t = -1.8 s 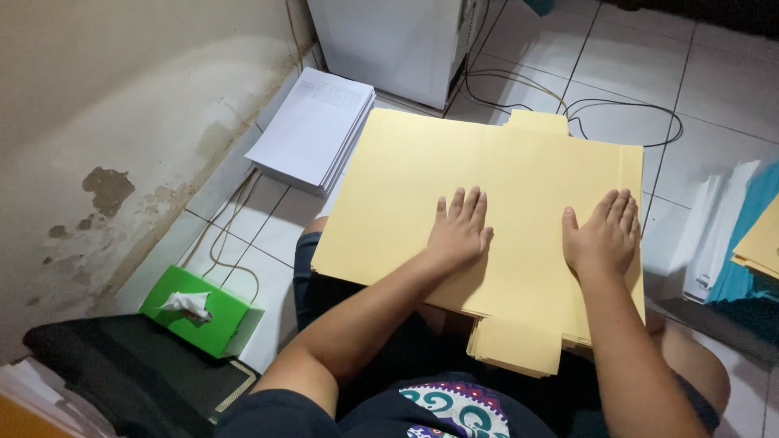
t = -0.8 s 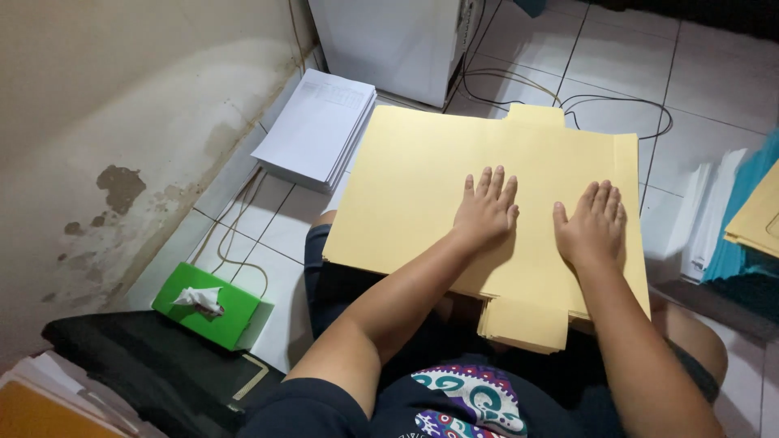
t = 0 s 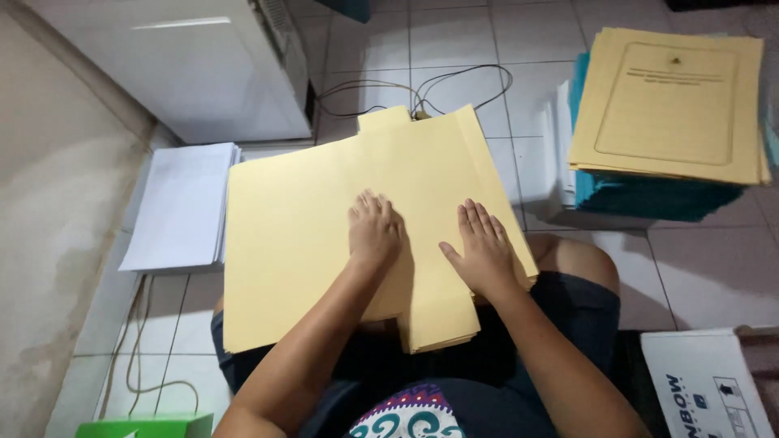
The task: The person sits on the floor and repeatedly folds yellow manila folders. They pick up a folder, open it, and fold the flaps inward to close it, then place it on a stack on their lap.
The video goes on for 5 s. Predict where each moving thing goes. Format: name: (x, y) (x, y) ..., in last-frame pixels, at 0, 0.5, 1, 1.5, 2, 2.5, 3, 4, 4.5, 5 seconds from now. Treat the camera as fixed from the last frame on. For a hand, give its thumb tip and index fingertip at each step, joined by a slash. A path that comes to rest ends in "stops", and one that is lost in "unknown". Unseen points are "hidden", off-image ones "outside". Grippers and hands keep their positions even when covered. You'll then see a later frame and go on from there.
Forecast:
yellow manila folder: (669, 105) (686, 100) (689, 95) (559, 106) (394, 223) (385, 225) (394, 227) (310, 244) (348, 238) (356, 236)
left hand: (397, 226)/(383, 199) (573, 167)/(578, 145) (593, 135)/(582, 129) (444, 215)/(435, 223) (344, 248)/(343, 221) (360, 263)/(345, 220) (364, 263)/(348, 220) (232, 239)/(253, 210) (354, 184)/(346, 165) (367, 197)/(351, 173)
right hand: (440, 246)/(462, 211) (616, 206)/(654, 166) (623, 197)/(654, 161) (592, 215)/(586, 206) (485, 244)/(486, 213) (484, 248)/(491, 219) (480, 246)/(490, 216) (343, 290)/(347, 250) (343, 292)/(348, 247) (428, 239)/(450, 208)

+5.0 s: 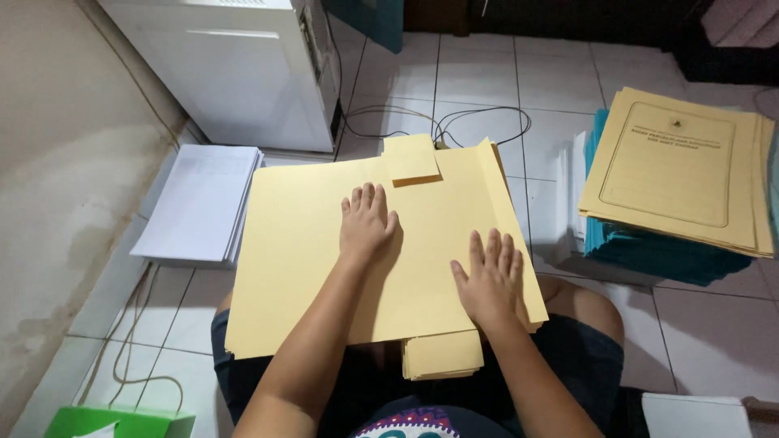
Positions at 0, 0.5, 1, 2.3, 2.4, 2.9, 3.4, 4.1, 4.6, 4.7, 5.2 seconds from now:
yellow manila folder: (387, 249) (380, 251) (383, 247) (388, 246) (392, 250) (400, 249) (392, 243) (399, 242) (395, 245) (396, 243) (307, 248)
left hand: (395, 213)/(381, 188) (408, 218)/(388, 186) (406, 214)/(387, 184) (393, 215)/(374, 186) (392, 216)/(375, 187) (392, 211)/(374, 185) (388, 209)/(375, 185) (390, 192)/(375, 167) (401, 199)/(389, 177) (413, 229)/(404, 203) (414, 257)/(408, 228)
right hand: (452, 262)/(475, 235) (476, 209)/(486, 186) (475, 202)/(482, 178) (396, 215)/(413, 183) (393, 193)/(403, 163) (372, 167)/(386, 151) (464, 231)/(489, 207) (466, 238)/(492, 208) (466, 237)/(491, 212) (465, 238)/(492, 213) (446, 315)/(456, 273)

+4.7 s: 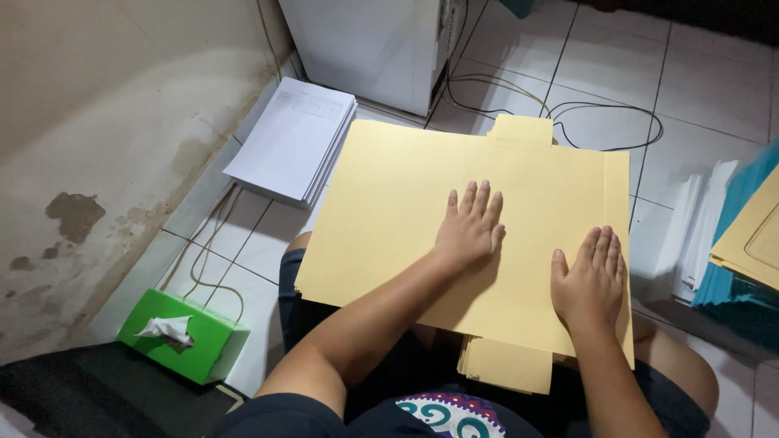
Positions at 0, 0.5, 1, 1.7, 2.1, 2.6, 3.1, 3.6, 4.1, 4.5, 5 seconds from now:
yellow manila folder: (475, 234) (385, 214) (385, 214) (385, 214) (385, 214) (385, 214) (385, 214) (385, 214) (385, 214) (385, 214) hidden
yellow manila folder: (752, 234) (752, 234) (752, 234) outside outside (525, 241) (518, 243) (520, 242) (514, 244) (511, 222) (441, 244)
left hand: (503, 227)/(498, 196) (498, 257)/(498, 224) (683, 230)/(686, 227) (777, 219)/outside (562, 244)/(572, 261) (452, 247)/(459, 221) (459, 254)/(455, 213) (459, 260)/(454, 214) (461, 260)/(454, 216) (447, 246)/(456, 217) (236, 182)/(287, 132)
right hand: (558, 252)/(595, 233) (514, 325)/(535, 286) outside outside (755, 315)/(770, 279) (590, 292)/(610, 251) (581, 293)/(604, 256) (580, 293)/(606, 258) (574, 283)/(600, 257) (499, 238)/(491, 228) (422, 283)/(440, 243)

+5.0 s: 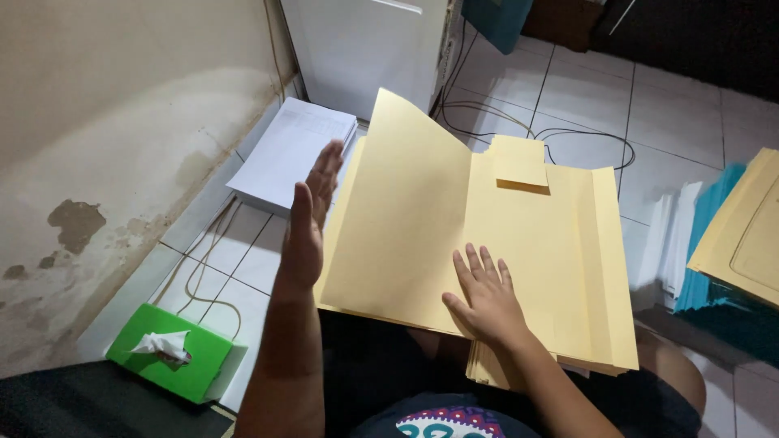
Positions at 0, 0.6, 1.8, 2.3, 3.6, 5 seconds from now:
left hand: (300, 184)/(335, 142) (488, 219)/(489, 198) (503, 229)/(491, 195) (505, 223)/(492, 192) (491, 226)/(487, 200) (481, 221)/(477, 194)
right hand: (441, 293)/(454, 255) (472, 277)/(477, 256) (572, 259)/(585, 232) (569, 179)/(575, 159) (500, 293)/(517, 253) (558, 268)/(588, 250)

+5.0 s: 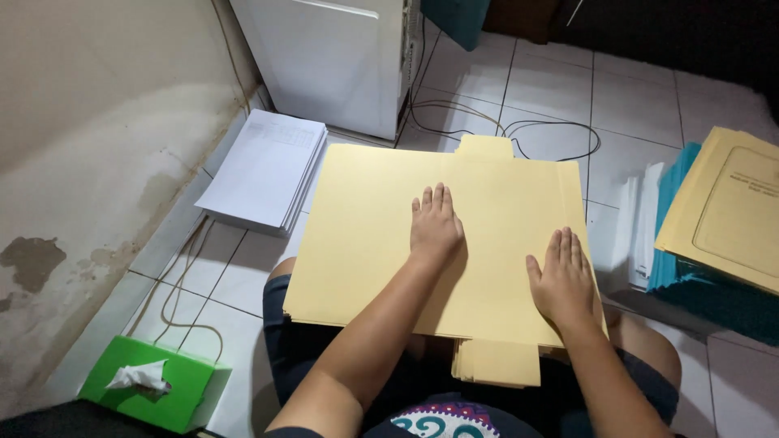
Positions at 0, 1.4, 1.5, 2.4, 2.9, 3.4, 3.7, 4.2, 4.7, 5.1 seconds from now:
yellow manila folder: (728, 207) (728, 207) (728, 207) (728, 207) (728, 207) outside outside outside outside outside
left hand: (453, 218)/(447, 191) (463, 259)/(457, 231) (463, 260)/(458, 231) (464, 369)/(458, 368) (654, 262)/(658, 265) (662, 247)/(652, 236) (669, 231)/(663, 232) (689, 215)/(684, 221) (699, 224)/(687, 226) (730, 223)/(741, 200)
right hand: (530, 257)/(557, 237) (506, 278)/(531, 245) (470, 313)/(485, 267) (516, 295)/(533, 260) (747, 285)/(753, 261) (728, 305)/(758, 280) (740, 308)/(769, 281) (742, 307)/(773, 281) (733, 308)/(769, 283) outside

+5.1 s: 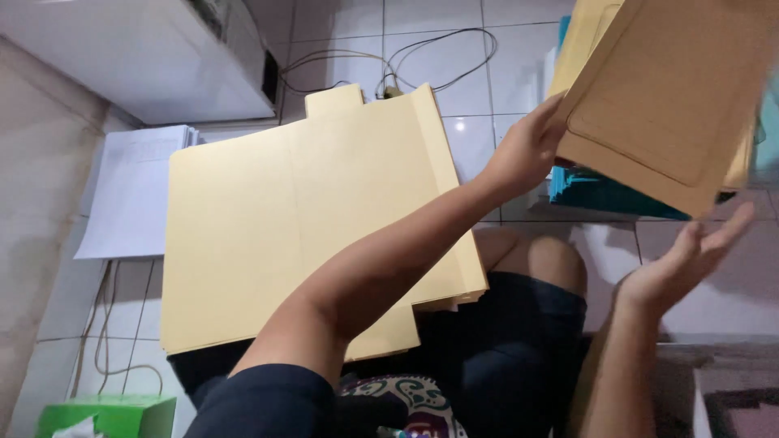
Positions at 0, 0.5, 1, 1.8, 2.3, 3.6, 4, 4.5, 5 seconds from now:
yellow manila folder: (669, 91) (345, 171) (321, 218) (323, 217) (326, 219) (231, 257) (283, 242) (291, 233) (298, 226)
left hand: (566, 126)/(579, 92) (261, 231)/(271, 203) (293, 254)/(278, 204) (306, 260)/(292, 209) (309, 258)/(294, 210) outside (307, 180)/(303, 159) (315, 187)/(313, 162) (312, 190)/(308, 165)
right hand: (695, 224)/(751, 211) (441, 238)/(455, 194) (427, 249)/(435, 211) (417, 246)/(447, 208) (426, 238)/(436, 222) (287, 285)/(289, 245) (285, 286)/(286, 244) (338, 236)/(364, 203) (394, 203)/(415, 171)

